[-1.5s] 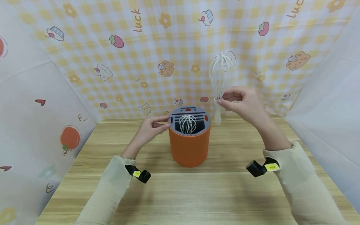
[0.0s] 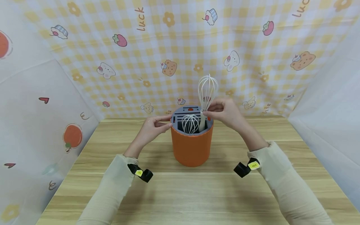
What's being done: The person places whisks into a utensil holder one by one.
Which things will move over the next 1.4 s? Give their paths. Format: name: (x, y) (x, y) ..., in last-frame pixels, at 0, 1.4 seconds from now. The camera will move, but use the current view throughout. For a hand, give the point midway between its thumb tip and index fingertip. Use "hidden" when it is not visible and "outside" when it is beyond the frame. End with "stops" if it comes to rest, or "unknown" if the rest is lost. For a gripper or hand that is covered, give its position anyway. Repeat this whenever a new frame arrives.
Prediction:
white wire whisk: (205, 105) (201, 124)
right hand: (202, 112) (209, 120)

